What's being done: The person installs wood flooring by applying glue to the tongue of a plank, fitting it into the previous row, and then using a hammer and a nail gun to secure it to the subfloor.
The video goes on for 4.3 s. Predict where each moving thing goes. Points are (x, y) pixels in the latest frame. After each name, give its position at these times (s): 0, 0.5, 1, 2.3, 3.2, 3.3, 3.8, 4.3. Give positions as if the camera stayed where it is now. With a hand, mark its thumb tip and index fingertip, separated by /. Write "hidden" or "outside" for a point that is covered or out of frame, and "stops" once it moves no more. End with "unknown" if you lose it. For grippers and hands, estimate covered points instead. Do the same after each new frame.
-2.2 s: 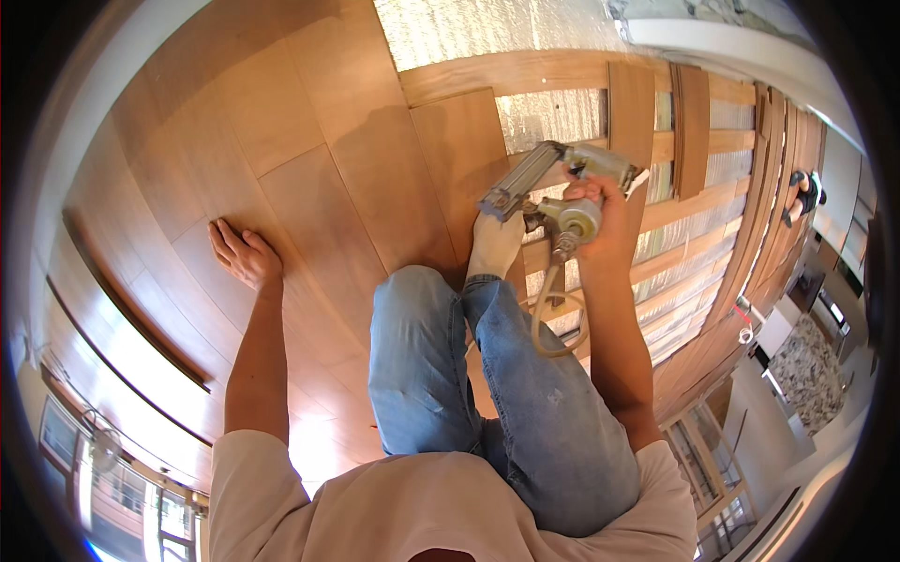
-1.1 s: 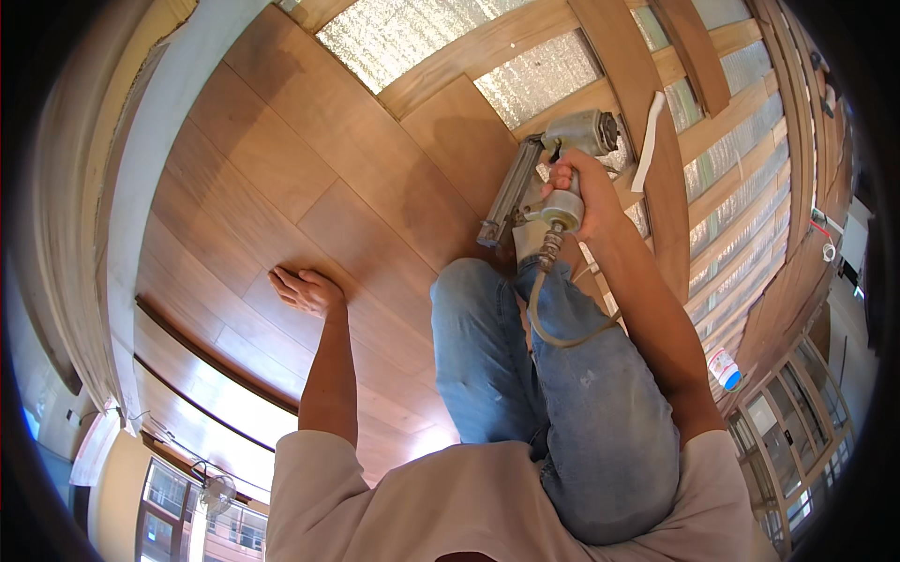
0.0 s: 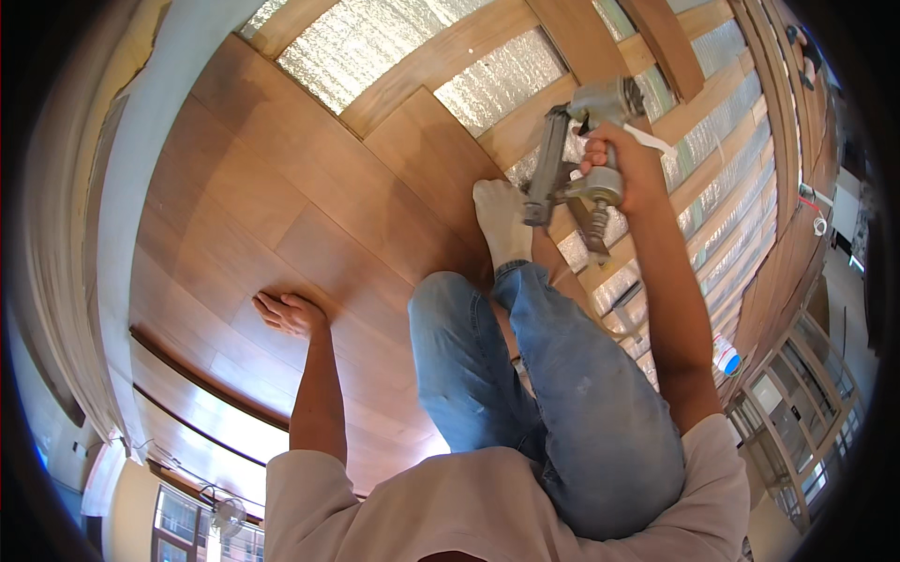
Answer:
gray pneumatic nail gun with air hose: (591, 140) (612, 141) (633, 199) (544, 183) (593, 263) stops
left hand: (282, 295)/(259, 293) (271, 295)/(254, 298) (249, 234)/(242, 248) (255, 215)/(247, 232) (258, 203)/(249, 219) stops
right hand: (600, 131)/(606, 145) (612, 147)/(612, 157) (626, 205)/(623, 214) (540, 189)/(534, 192) (594, 268)/(595, 270) (591, 267)/(590, 268) (587, 261)/(581, 260) (588, 267)/(576, 261)

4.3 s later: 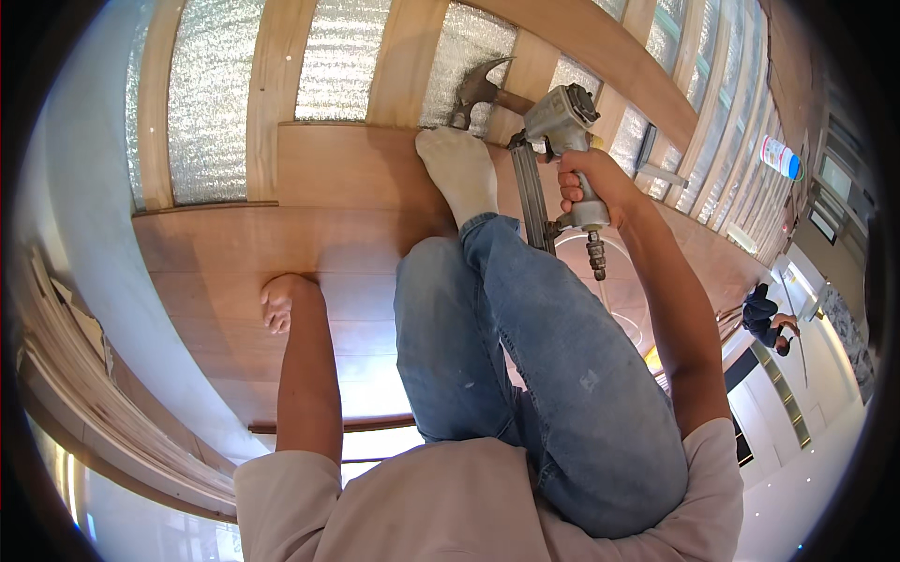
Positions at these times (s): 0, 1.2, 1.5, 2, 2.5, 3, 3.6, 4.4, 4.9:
gray pneumatic nail gun with air hose: (562, 155) (652, 197) (632, 194) (633, 186) (635, 186) (638, 190) (640, 192) (696, 259) (692, 234)
left hand: (261, 286)/(265, 303) (261, 287)/(268, 304) (259, 291)/(265, 311) (252, 294)/(257, 315) (250, 295)/(256, 316) (254, 297)/(261, 320) (251, 299)/(258, 323) (388, 158)/(376, 140) (439, 137)/(442, 123)
right hand: (562, 166)/(548, 163) (649, 199)/(652, 204) (631, 202)/(629, 201) (630, 192)/(622, 191) (636, 195)/(625, 194) (639, 202)/(628, 199) (642, 204)/(630, 199) (693, 257)/(694, 261) (690, 237)/(687, 238)

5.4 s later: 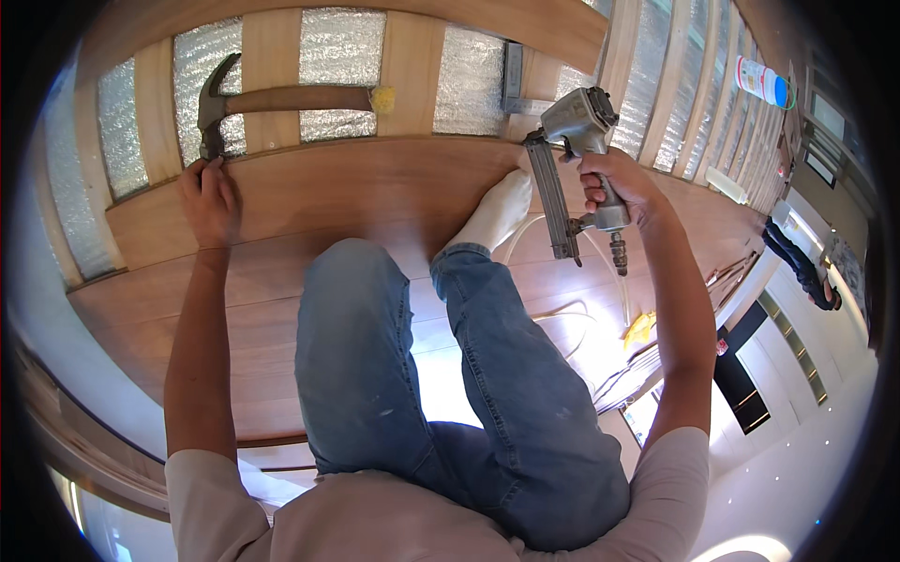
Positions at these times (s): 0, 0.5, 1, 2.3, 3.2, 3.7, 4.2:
gray pneumatic nail gun with air hose: (579, 155) (582, 152) (587, 157) (635, 167) stops
left hand: (221, 172)/(219, 157) (218, 176)/(217, 160) (217, 176)/(216, 159) (208, 178)/(205, 163) (208, 178)/(205, 162) (209, 177)/(204, 161) (325, 149)/(331, 133)
right hand: (583, 165)/(572, 164) (586, 169)/(574, 168) (591, 175)/(579, 171) (636, 180)/(632, 181) (642, 182)/(630, 178) (640, 180)/(640, 182) (627, 174)/(636, 187)

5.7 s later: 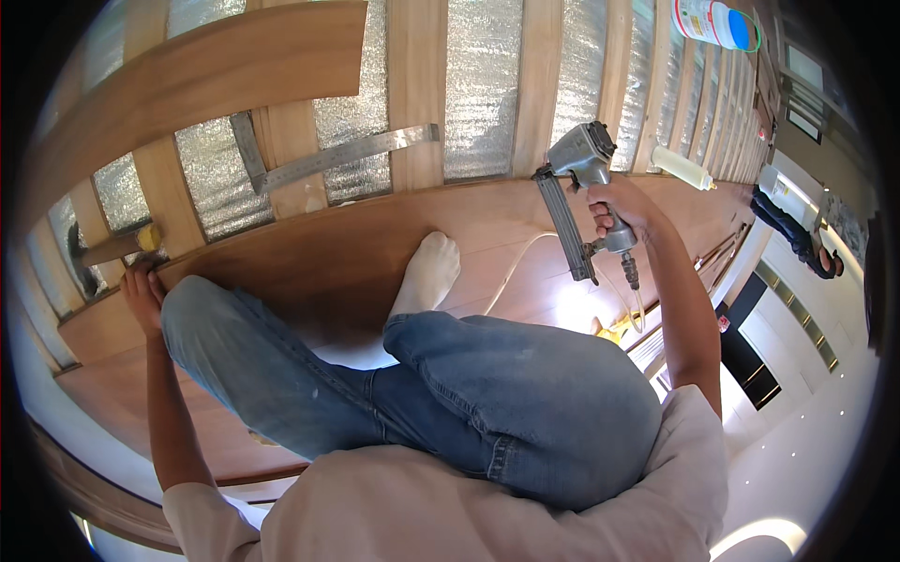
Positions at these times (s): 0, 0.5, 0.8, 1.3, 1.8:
gray pneumatic nail gun with air hose: (585, 183) (588, 185) (590, 187) (625, 191) (638, 189)
right hand: (589, 198)/(583, 196) (592, 203)/(581, 199) (595, 204)/(583, 199) (630, 201)/(619, 198) (641, 199)/(637, 196)

